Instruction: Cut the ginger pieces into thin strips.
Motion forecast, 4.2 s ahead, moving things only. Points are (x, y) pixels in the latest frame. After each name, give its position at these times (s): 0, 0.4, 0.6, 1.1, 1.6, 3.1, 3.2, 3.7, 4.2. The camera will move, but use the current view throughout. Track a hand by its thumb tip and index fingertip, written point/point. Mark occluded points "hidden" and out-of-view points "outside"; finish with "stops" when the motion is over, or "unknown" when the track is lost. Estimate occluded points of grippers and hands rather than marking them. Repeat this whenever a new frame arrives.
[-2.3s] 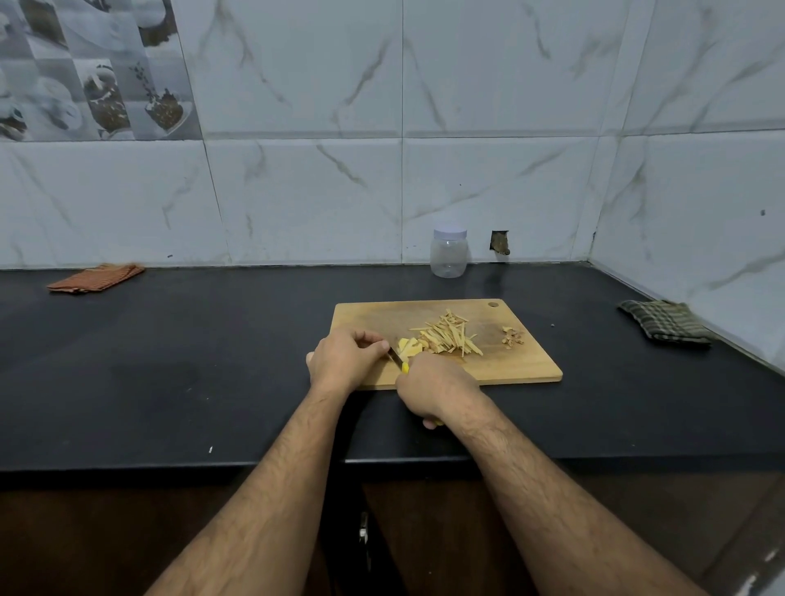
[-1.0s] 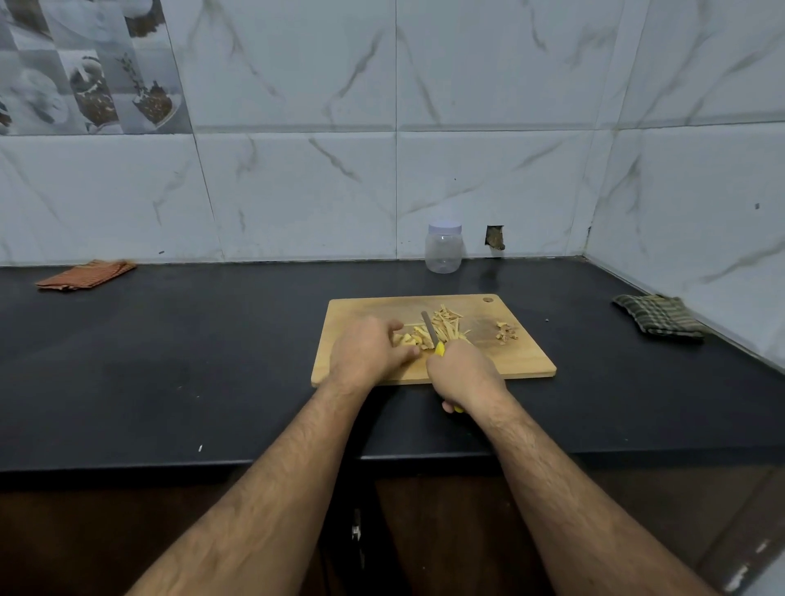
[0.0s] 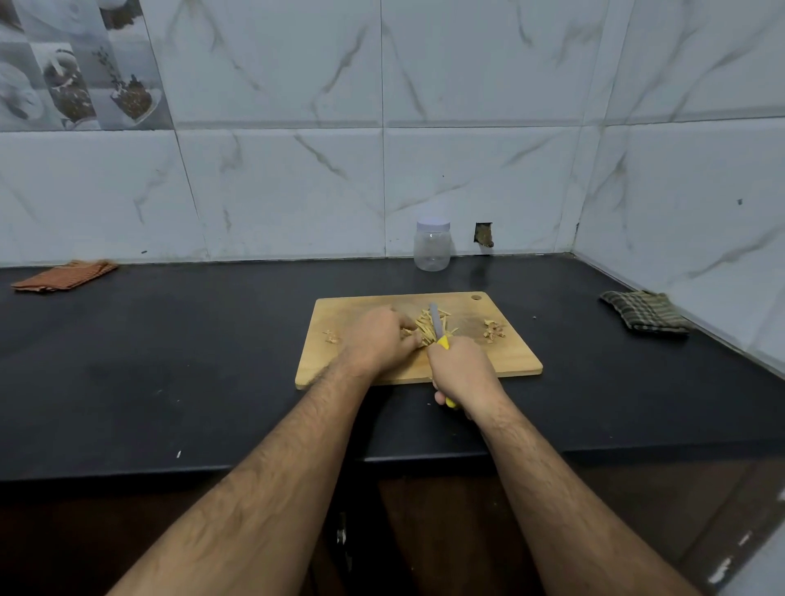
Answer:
yellow-handled knife: (443, 342) (444, 344) (447, 342) (447, 343) (438, 348) (423, 353) stops
bunch of ginger slices: (415, 335) (408, 336) (413, 333) (405, 335) (395, 340) hidden hidden hidden hidden
left hand: (421, 336)/(415, 328) (404, 337)/(403, 329) (426, 332)/(420, 328) (406, 333)/(406, 328) (404, 339)/(403, 337) stops
right hand: (438, 349)/(433, 365) (436, 349)/(431, 362) (441, 350)/(436, 363) (440, 351)/(436, 363) (434, 356)/(428, 369) (432, 365)/(430, 372) (432, 364)/(430, 369) (436, 366)/(432, 376) (430, 365)/(432, 375)

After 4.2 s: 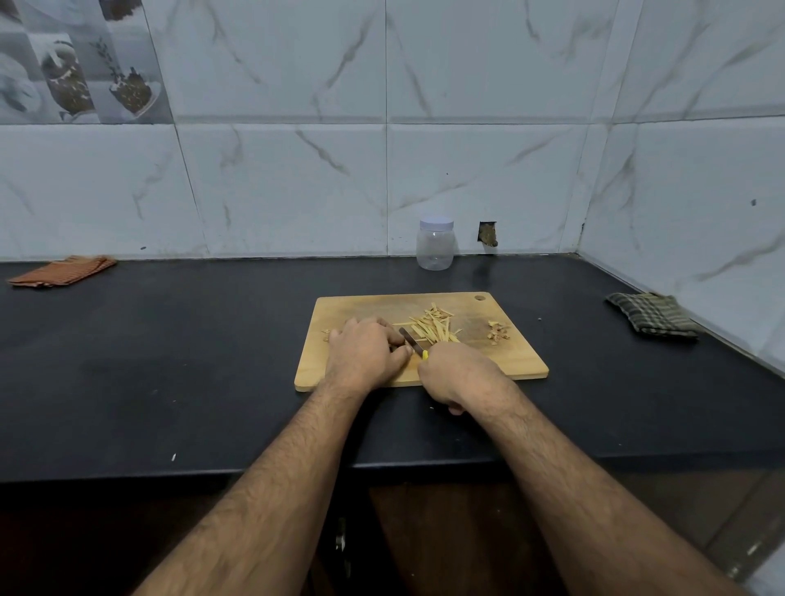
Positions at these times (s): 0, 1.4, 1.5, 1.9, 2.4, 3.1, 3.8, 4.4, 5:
yellow-handled knife: (423, 354) (436, 375) (442, 381) (439, 356) (425, 351) (419, 353) (418, 356) (422, 360) (433, 382)
left hand: (411, 342)/(405, 336) (410, 341)/(404, 338) (411, 342)/(404, 337) (411, 342)/(405, 335) (411, 342)/(406, 340) (411, 342)/(404, 337) (393, 336)/(398, 345) (402, 335)/(394, 339) (409, 335)/(396, 339)
right hand: (432, 367)/(435, 377) (443, 395)/(451, 401) (446, 398)/(454, 408) (455, 374)/(455, 385) (435, 364)/(436, 374) (437, 374)/(435, 363) (434, 384)/(440, 392) (434, 390)/(441, 388) (443, 403)/(449, 412)

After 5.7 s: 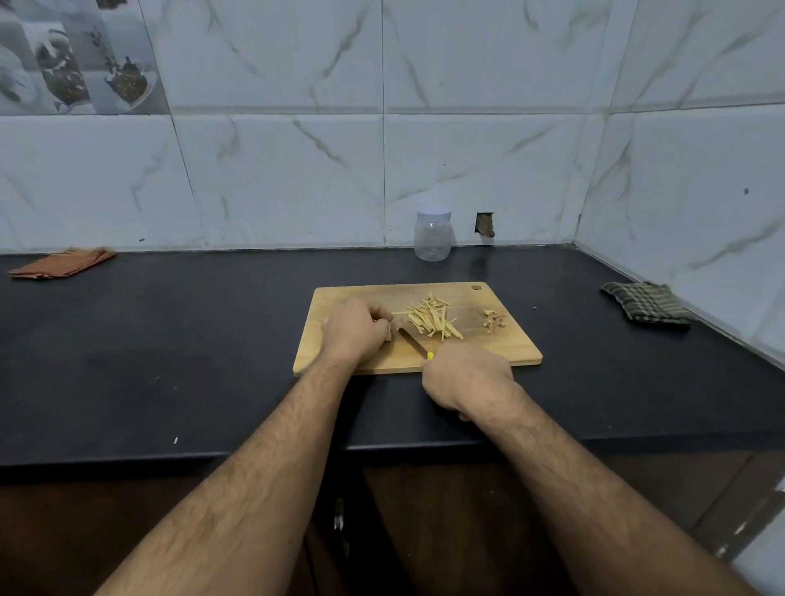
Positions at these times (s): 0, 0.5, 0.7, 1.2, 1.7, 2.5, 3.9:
left hand: (379, 326)/(391, 330) (390, 326)/(387, 323) (387, 328)/(385, 327) (388, 331)/(381, 321) (382, 316)/(386, 309) (400, 334)/(398, 336) (404, 338)/(406, 336)
right hand: (436, 364)/(441, 375) (450, 357)/(439, 363) (452, 352)/(449, 356) (442, 350)/(434, 356) (440, 352)/(444, 379) (437, 360)/(442, 386) (440, 359)/(445, 370)

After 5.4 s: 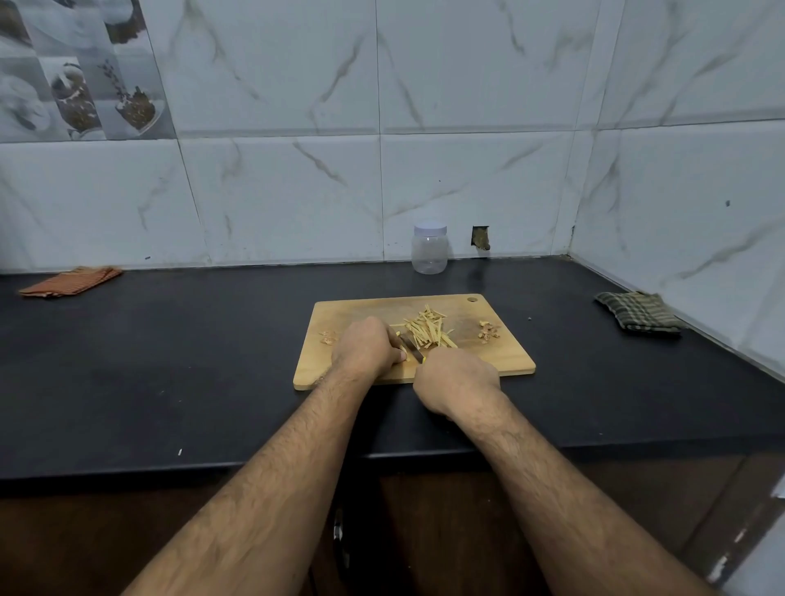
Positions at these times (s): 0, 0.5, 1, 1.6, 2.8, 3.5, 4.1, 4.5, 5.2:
yellow-handled knife: (422, 359) (421, 362) (415, 360) (414, 361) (415, 363) (416, 364) (425, 378) (431, 370) (427, 362)
right hand: (428, 366)/(431, 374) (427, 373)/(433, 376) (424, 379)/(426, 376) (424, 383)/(424, 379) (423, 381)/(426, 377) (420, 373)/(426, 380) (433, 392)/(438, 398) (439, 387)/(442, 386) (436, 373)/(437, 378)

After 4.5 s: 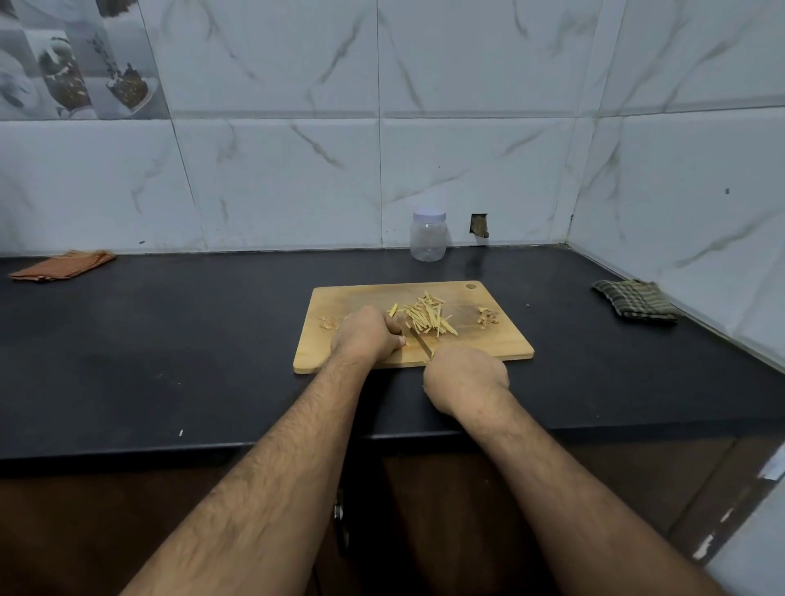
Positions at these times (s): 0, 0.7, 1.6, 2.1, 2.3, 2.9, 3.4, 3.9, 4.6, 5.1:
yellow-handled knife: (430, 354) (427, 347) (416, 345) (421, 353) (422, 354) (425, 352) (421, 354) (421, 356) (430, 363) (429, 346)
left hand: (400, 337)/(400, 329) (401, 336)/(401, 323) (402, 335)/(403, 328) (400, 334)/(403, 327) (402, 331)/(404, 332) (399, 333)/(397, 336) (395, 332)/(397, 339) (396, 333)/(398, 342) (388, 331)/(391, 338) (379, 320)/(382, 315)
right hand: (439, 371)/(441, 371) (436, 357)/(437, 362) (425, 365)/(427, 362) (431, 374)/(435, 372) (430, 377)/(436, 380) (431, 357)/(439, 361) (426, 360)/(431, 372) (427, 371)/(430, 374) (431, 364)/(439, 376) (437, 354)/(439, 373)

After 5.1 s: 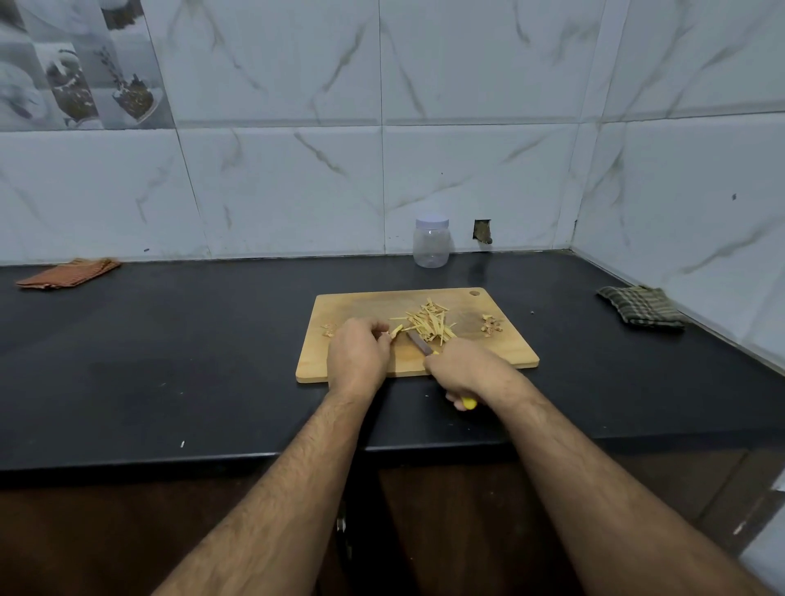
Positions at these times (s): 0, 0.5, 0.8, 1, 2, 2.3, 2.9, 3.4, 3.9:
yellow-handled knife: (433, 355) (433, 348) (432, 348) (431, 351) (432, 352) (442, 353) (429, 356) (419, 352) (417, 354)
left hand: (383, 328)/(385, 323) (385, 326)/(383, 331) (378, 321)/(377, 328) (380, 319)/(377, 329) (385, 329)/(389, 335) (396, 339)/(388, 344) (400, 343)/(402, 332) stops
right hand: (440, 363)/(443, 383) (435, 357)/(440, 384) (439, 360)/(438, 382) (435, 360)/(439, 386) (436, 364)/(439, 388) (444, 366)/(449, 387) (435, 367)/(440, 378) (423, 359)/(428, 368) (423, 367)/(425, 374)

